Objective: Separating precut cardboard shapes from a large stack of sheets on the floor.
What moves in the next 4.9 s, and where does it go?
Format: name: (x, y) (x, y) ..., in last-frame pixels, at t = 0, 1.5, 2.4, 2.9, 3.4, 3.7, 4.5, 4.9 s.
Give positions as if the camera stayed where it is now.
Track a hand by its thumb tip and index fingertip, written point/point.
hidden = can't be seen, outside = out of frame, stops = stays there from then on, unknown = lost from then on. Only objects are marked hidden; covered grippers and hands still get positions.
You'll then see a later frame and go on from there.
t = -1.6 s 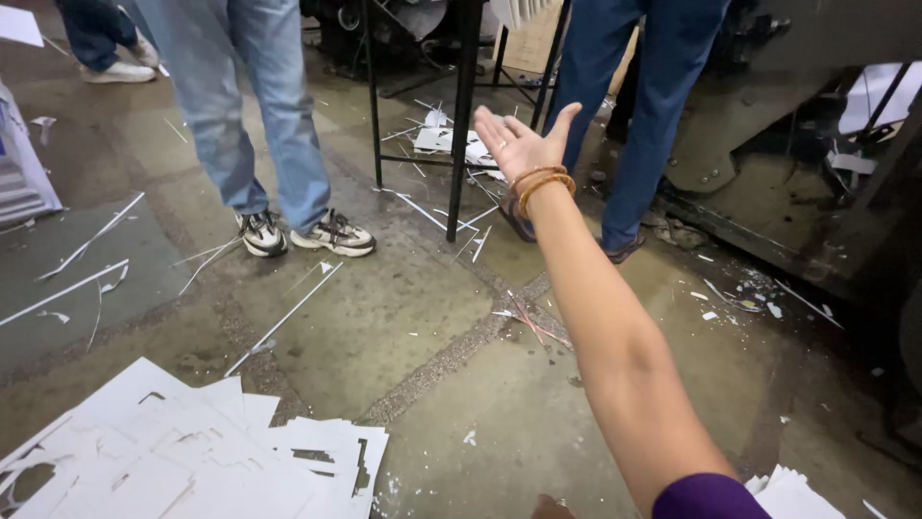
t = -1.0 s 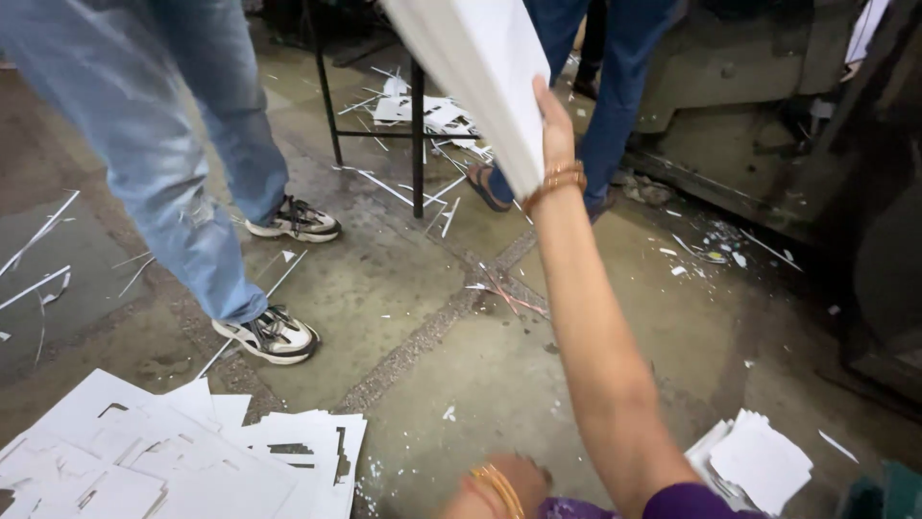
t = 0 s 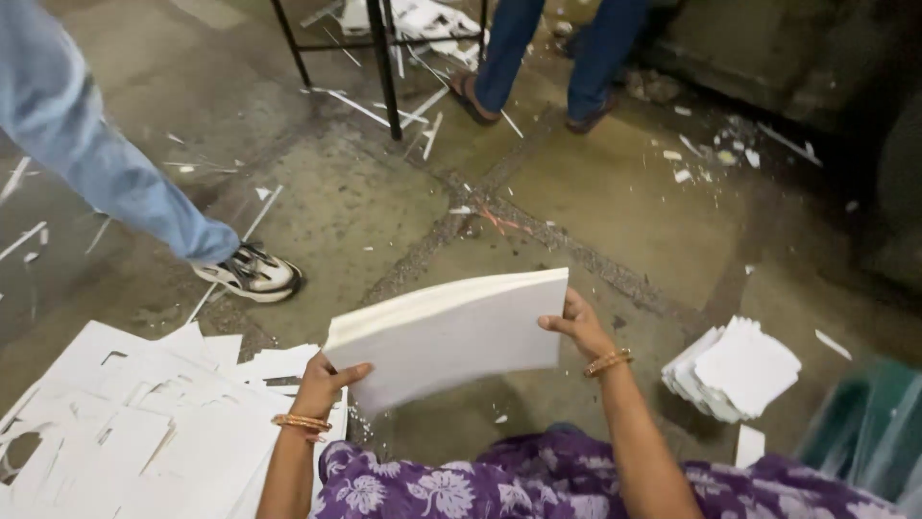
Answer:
large stack of white precut sheets: (449, 334) (435, 339) (439, 359) (437, 359) (444, 356) (449, 350) (399, 289) (399, 289)
batch of white die-cut sheet frames: hidden hidden hidden hidden hidden hidden (456, 363) (468, 381)
left hand: (367, 365)/(361, 340) (379, 363)/(355, 360) (380, 373)/(344, 362) (385, 366)/(347, 356) (388, 349)/(386, 353) (400, 359)/(392, 348) (410, 383)/(418, 370) (429, 394)/(444, 381)
right hand: (541, 316)/(543, 288) (509, 328)/(512, 320) (510, 352)/(526, 334) (454, 386)/(457, 376) (461, 389)/(464, 380) (465, 359)/(473, 352) (456, 357)/(453, 346) (473, 359)/(467, 355)

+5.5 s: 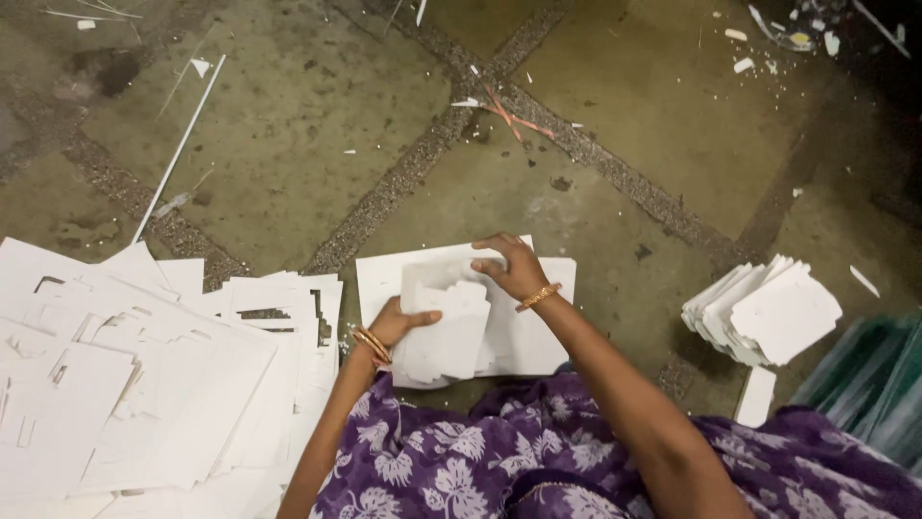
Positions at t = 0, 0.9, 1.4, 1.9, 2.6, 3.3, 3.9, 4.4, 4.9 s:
batch of white die-cut sheet frames: (497, 317) (473, 317) (470, 309) (470, 309) (470, 309) (444, 310) (418, 295) stops
bunch of white cardboard cutouts: (447, 329) (447, 329) (510, 257) (720, 246) (780, 305) stops
left hand: (440, 317)/(439, 303) (397, 274)/(407, 290) (405, 306)/(404, 320) (401, 305)/(400, 318) (390, 294)/(385, 309) (368, 317)/(363, 316) (409, 321)/(367, 295) (452, 301)/(436, 290) (458, 301)/(446, 287)
right hand: (475, 267)/(476, 251) (462, 313)/(477, 292) (556, 247)/(554, 241) (783, 221)/(774, 228) (791, 216)/(832, 218) (508, 289)/(510, 270) (459, 289)/(465, 274) (448, 296)/(458, 270) (413, 293)/(425, 285)

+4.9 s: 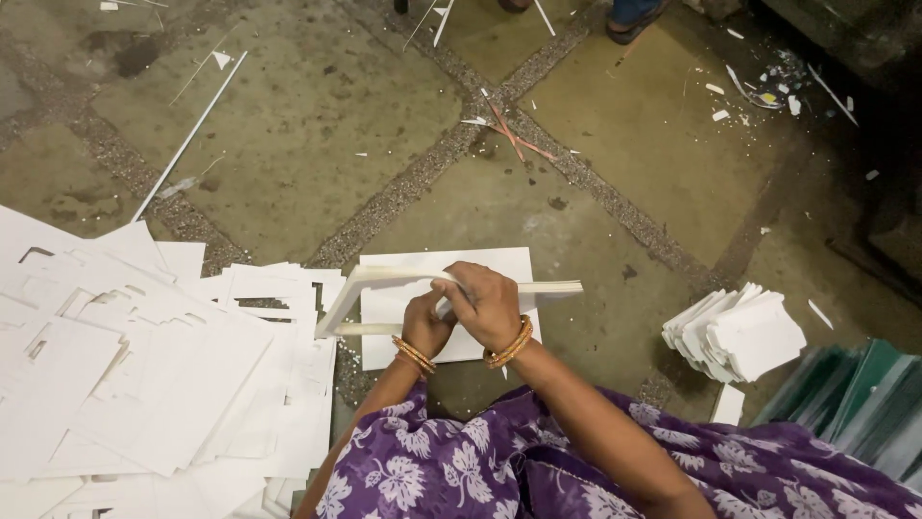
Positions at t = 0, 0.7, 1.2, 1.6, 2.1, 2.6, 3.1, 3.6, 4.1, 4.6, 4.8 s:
batch of white die-cut sheet frames: (439, 291) (449, 285) (429, 280) (429, 255) (416, 260) (485, 295) (404, 299) stops
bunch of white cardboard cutouts: hidden hidden hidden (477, 296) (458, 291) (441, 314) (442, 283) (435, 290) (439, 284) (493, 259) (603, 250)
left hand: (463, 306)/(453, 291) (465, 303)/(459, 281) (460, 303)/(447, 290) (461, 302)/(449, 290) (441, 301)/(428, 290) (440, 322)/(440, 305) (442, 291)/(436, 280) (427, 336)/(382, 291) (462, 336)/(435, 332) (450, 342)/(439, 338) (452, 336)/(440, 331)
right hand: (436, 284)/(445, 279) (454, 256)/(456, 263) (452, 264)/(459, 267) (464, 250)/(465, 261) (481, 263)/(489, 257) (505, 250)/(507, 265) (490, 264)/(464, 253) (464, 291)/(462, 283) (476, 291)/(472, 279) (538, 249)/(529, 245) (638, 241)/(626, 245)

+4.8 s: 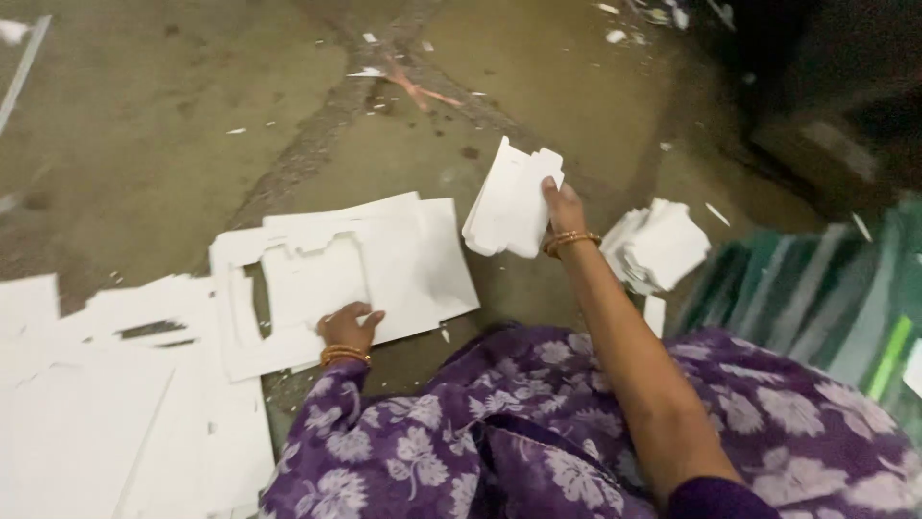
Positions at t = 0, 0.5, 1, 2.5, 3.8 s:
batch of white die-cut sheet frames: (329, 288) (329, 288) (329, 288) (324, 282) outside
bunch of white cardboard cutouts: (513, 199) (703, 210) (675, 248) stops
left hand: (382, 312)/(368, 310) (379, 305)/(364, 307) (372, 304)/(359, 306) (379, 327)/(346, 291) (34, 453)/outside
right hand: (547, 179)/(537, 184) (744, 203)/(722, 212) (721, 226)/(754, 238) (417, 299)/(432, 271) (452, 283)/(453, 280)

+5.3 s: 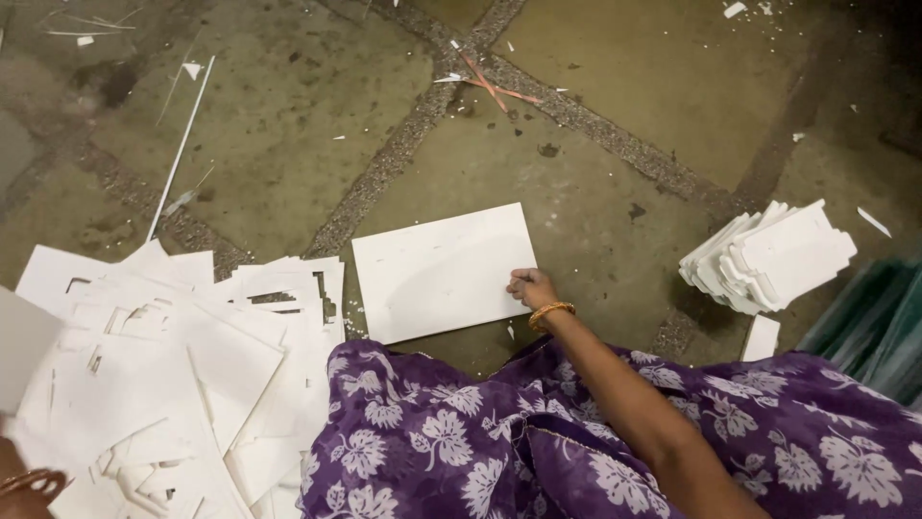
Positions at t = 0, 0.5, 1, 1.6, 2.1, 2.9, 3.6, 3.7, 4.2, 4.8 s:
large stack of white precut sheets: (444, 272) (431, 273) (421, 269) (319, 270) stops
second batch of white die-cut sheets: hidden hidden hidden (447, 274) (452, 261) (415, 259) (471, 310) (473, 309) (473, 296) (472, 307)
right hand: (512, 281)/(512, 276) (524, 282)/(535, 270) (521, 288)/(533, 271) (522, 284)/(534, 268) (540, 241)/(537, 225) (465, 259)/(472, 221) (406, 277)/(412, 262) (394, 276)/(401, 261) (382, 268)/(396, 268) (389, 263)/(412, 274)

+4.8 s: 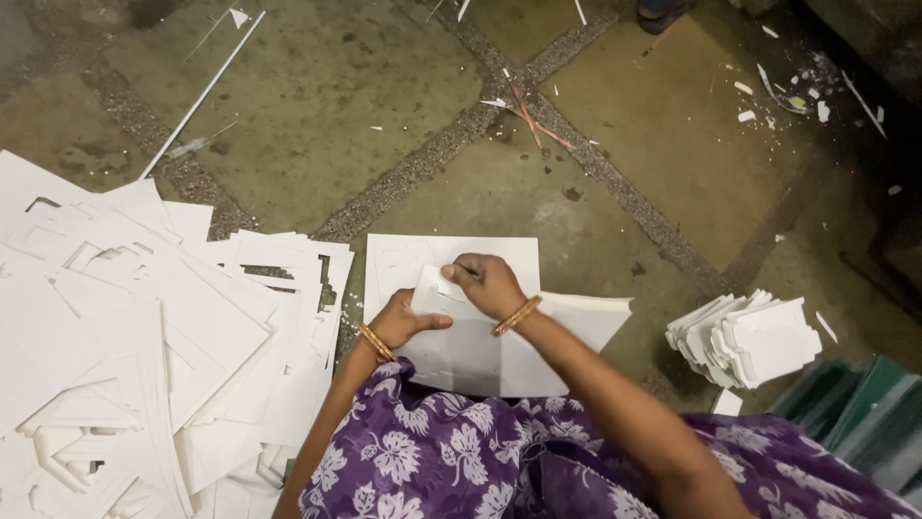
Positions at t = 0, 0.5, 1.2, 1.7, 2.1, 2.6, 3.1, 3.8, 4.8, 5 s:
second batch of white die-cut sheets: (507, 334) (507, 339) (503, 326) (494, 320) (495, 316) (495, 316) (484, 319) (480, 316) (481, 306) (478, 305)
bunch of white cardboard cutouts: hidden hidden hidden (463, 324) (468, 307) (463, 308) (524, 276) (840, 328) (793, 338) (793, 338)
left hand: (449, 322)/(448, 306) (451, 332)/(453, 317) (450, 319)/(454, 306) (437, 263)/(451, 278) (428, 284)/(422, 293) (419, 296)/(413, 306) (390, 302)/(403, 306) (404, 298)/(405, 313) (491, 330)/(455, 299) (481, 316)/(445, 302)
right hand: (447, 270)/(462, 286) (448, 278)/(469, 291) (467, 270)/(470, 251) (475, 309)/(472, 288) (484, 300)/(485, 286) (488, 303)/(492, 291) (561, 280)/(561, 275) (911, 313)/(892, 306) (556, 322)/(564, 318) (553, 323)/(563, 305)

